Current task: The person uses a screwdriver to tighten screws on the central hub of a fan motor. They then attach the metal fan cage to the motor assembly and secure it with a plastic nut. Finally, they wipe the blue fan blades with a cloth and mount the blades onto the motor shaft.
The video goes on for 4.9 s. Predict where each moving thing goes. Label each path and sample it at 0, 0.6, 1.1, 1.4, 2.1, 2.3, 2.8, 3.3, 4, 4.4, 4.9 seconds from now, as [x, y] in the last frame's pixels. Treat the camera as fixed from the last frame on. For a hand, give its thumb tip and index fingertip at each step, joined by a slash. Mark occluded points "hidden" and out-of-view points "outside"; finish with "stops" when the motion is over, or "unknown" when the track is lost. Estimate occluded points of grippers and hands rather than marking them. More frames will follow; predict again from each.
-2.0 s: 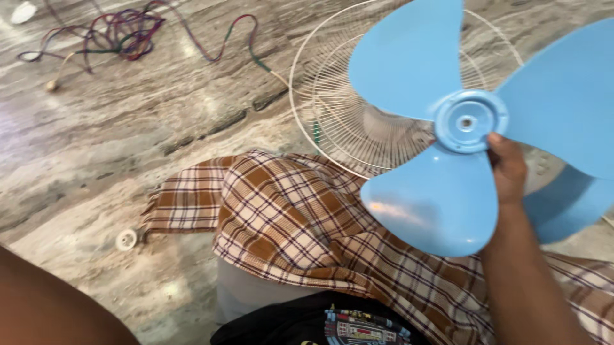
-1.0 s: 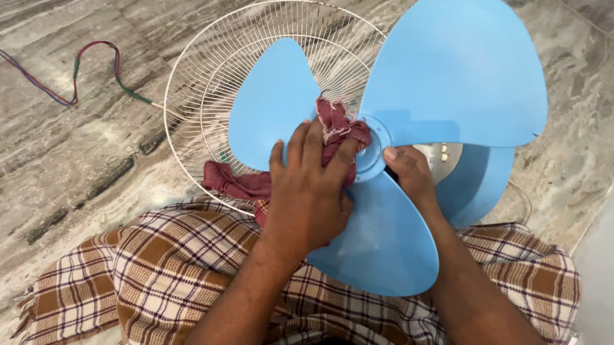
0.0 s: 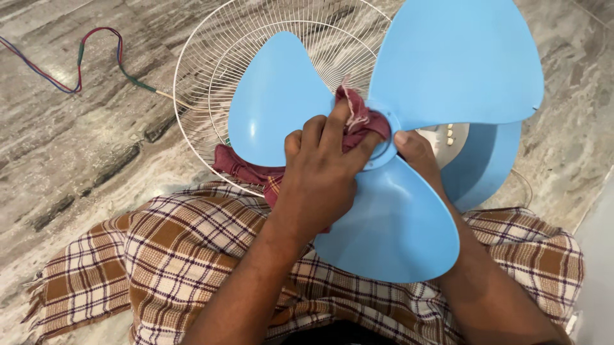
blue three-blade fan propeller: [366, 134] [383, 120] [375, 127] [368, 145] [414, 126] [401, 130] [404, 153] [467, 73] [428, 91] [426, 95] [436, 93]
maroon cloth: [326, 151] [329, 136] [295, 136] [293, 139] [219, 139] [292, 158] [274, 145] [280, 147] [285, 182] [268, 169] [274, 174]
left hand: [346, 160]/[373, 133] [362, 151]/[377, 144] [292, 124]/[304, 89] [322, 135]/[333, 112] [188, 100]/[168, 84] [300, 144]/[320, 117] [282, 134]/[292, 93] [272, 120]/[274, 94] [367, 165]/[391, 138] [321, 129]/[309, 91] [354, 159]/[376, 131]
right hand: [400, 134]/[363, 114] [411, 131]/[388, 126] [401, 147]/[368, 130] [380, 174]/[360, 131] [430, 169]/[401, 114] [429, 170]/[400, 119] [442, 168]/[408, 130] [479, 98]/[441, 74] [421, 125]/[404, 85] [422, 133]/[411, 85] [429, 132]/[421, 80]

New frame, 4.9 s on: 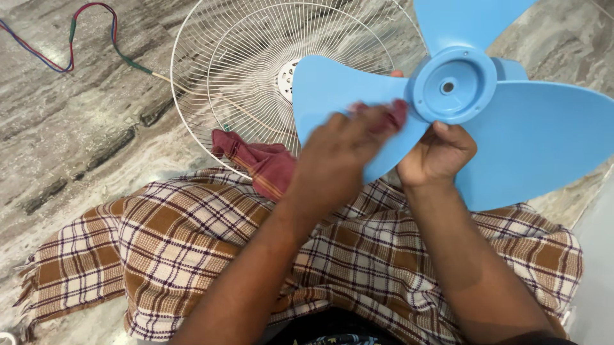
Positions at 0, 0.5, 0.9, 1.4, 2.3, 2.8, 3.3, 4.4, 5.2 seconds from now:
blue three-blade fan propeller: [449, 86] [446, 67] [369, 16] [346, 66] [377, 18] [353, 32] [347, 21] outside [391, 3]
maroon cloth: [278, 163] [285, 143] [213, 138] [201, 141] [304, 135] [285, 147] [276, 142] [281, 142] [278, 161]
left hand: [362, 151]/[386, 123] [293, 108]/[275, 65] [204, 92]/[178, 46] [188, 90]/[163, 42] [303, 90]/[292, 55] [349, 130]/[368, 98] [334, 116]/[341, 81] [274, 97]/[256, 65] [250, 106]/[266, 100]
right hand: [439, 126]/[433, 73] [441, 108]/[422, 73] [499, 63]/[449, 47] [436, 87]/[417, 59] [392, 74]/[380, 65] [381, 81]/[360, 73] [388, 63]/[348, 80] [414, 50]/[393, 63] [397, 60]/[380, 79]

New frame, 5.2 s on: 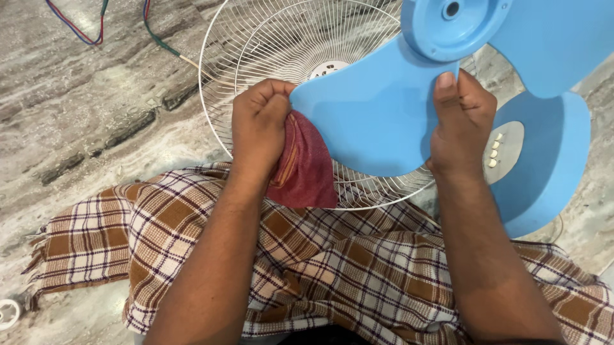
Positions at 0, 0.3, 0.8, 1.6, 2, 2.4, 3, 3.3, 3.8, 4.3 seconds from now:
blue three-blade fan propeller: [453, 11] [464, 11] [465, 10] [443, 101] [430, 112] [459, 137] [528, 152] [462, 177] [439, 187] [435, 195]
maroon cloth: [302, 161] [296, 143] [334, 139] [323, 189] [312, 192] [326, 194] [142, 247] [320, 257] [353, 229] [346, 242]
left hand: [282, 100]/[299, 97] [265, 86]/[279, 73] [321, 102]/[339, 64] [233, 76]/[316, 68] [251, 87]/[286, 74] [272, 75]/[291, 75] [154, 188]/[169, 147] [430, 210]/[455, 185] [424, 212]/[463, 155] [423, 214]/[451, 161]
right hand: [449, 74]/[423, 91] [456, 73]/[429, 84] [440, 79]/[435, 63] [442, 88]/[467, 66] [485, 90]/[454, 85] [518, 146]/[447, 108] [580, 162]/[513, 107] [551, 159]/[449, 129] [524, 164]/[430, 144] [522, 171]/[420, 151]

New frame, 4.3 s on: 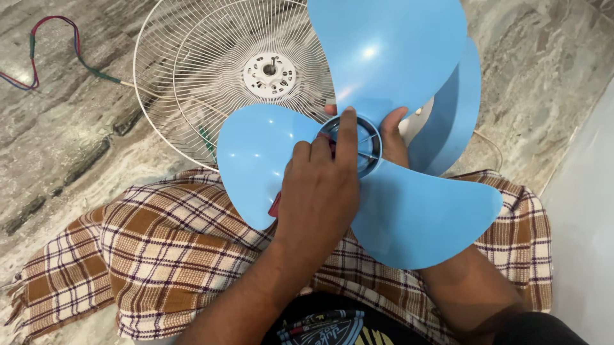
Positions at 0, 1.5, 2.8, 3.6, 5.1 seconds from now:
blue three-blade fan propeller: [351, 147] [358, 150] [357, 147] [350, 138] [322, 84]
maroon cloth: [277, 203] [329, 132] [327, 234] [358, 140] [307, 179]
left hand: [339, 164]/[343, 111] [342, 163]/[359, 103] [344, 157]/[375, 103] [364, 164]/[394, 127] [337, 100]/[368, 49]
right hand: [409, 106]/[331, 113] [416, 108]/[334, 112] [420, 108]/[348, 114] [405, 101]/[338, 106] [348, 54]/[320, 75]

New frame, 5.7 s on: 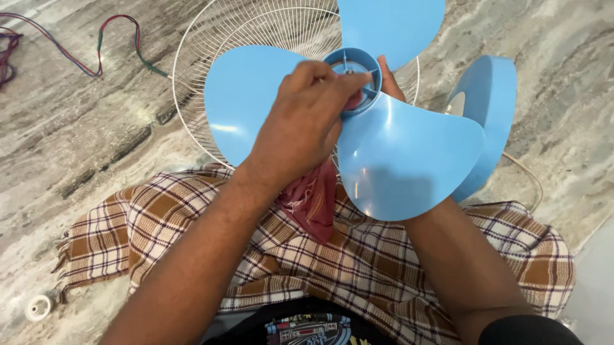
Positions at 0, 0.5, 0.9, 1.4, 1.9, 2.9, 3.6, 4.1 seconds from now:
blue three-blade fan propeller: [348, 81] [351, 79] [356, 77] [356, 72] [354, 83] [360, 88] stops
maroon cloth: [312, 192] [318, 202] [294, 183] [291, 187] [292, 186] [288, 189] [314, 186] [302, 184]
left hand: [339, 111]/[367, 77] [351, 130]/[381, 88] [395, 144]/[389, 96] [405, 147]/[366, 90] [394, 167]/[363, 98] [404, 177]/[367, 106] [351, 148]/[359, 127] [282, 134]/[280, 124]
right hand: [382, 60]/[343, 77] [394, 60]/[351, 84] [408, 60]/[343, 77] [419, 59]/[354, 66] [414, 77]/[356, 90] [431, 80]/[361, 89] [428, 83]/[353, 96] [423, 77]/[345, 89]

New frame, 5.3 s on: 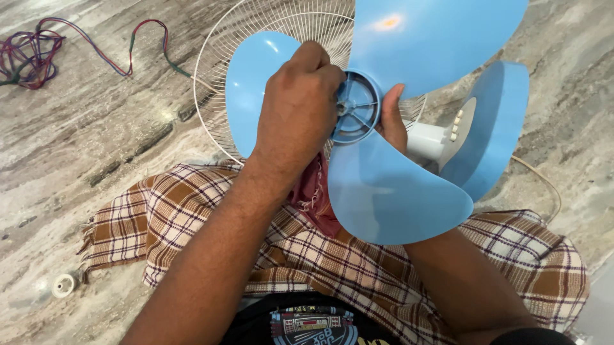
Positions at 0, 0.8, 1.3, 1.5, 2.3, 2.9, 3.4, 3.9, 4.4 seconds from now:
blue three-blade fan propeller: [345, 107] [335, 117] [346, 107] [347, 107] [355, 121] [363, 126] [356, 125] [360, 120] [352, 122]
maroon cloth: [312, 187] [307, 175] [310, 165] [311, 165] [324, 178] [342, 171] [341, 171] [346, 166] [333, 181]
left hand: [331, 82]/[339, 79] [326, 87]/[323, 69] [334, 90]/[331, 71] [336, 88]/[330, 71] [338, 105]/[329, 102] [346, 117]/[330, 115] [342, 117]/[323, 119] [337, 103]/[330, 111] [352, 144]/[330, 131]
right hand: [402, 89]/[347, 88] [389, 89]/[333, 89] [399, 80]/[341, 87] [400, 80]/[341, 87] [390, 89]/[357, 114] [402, 80]/[363, 103] [398, 86]/[359, 107] [397, 91]/[358, 108] [399, 93]/[360, 107]

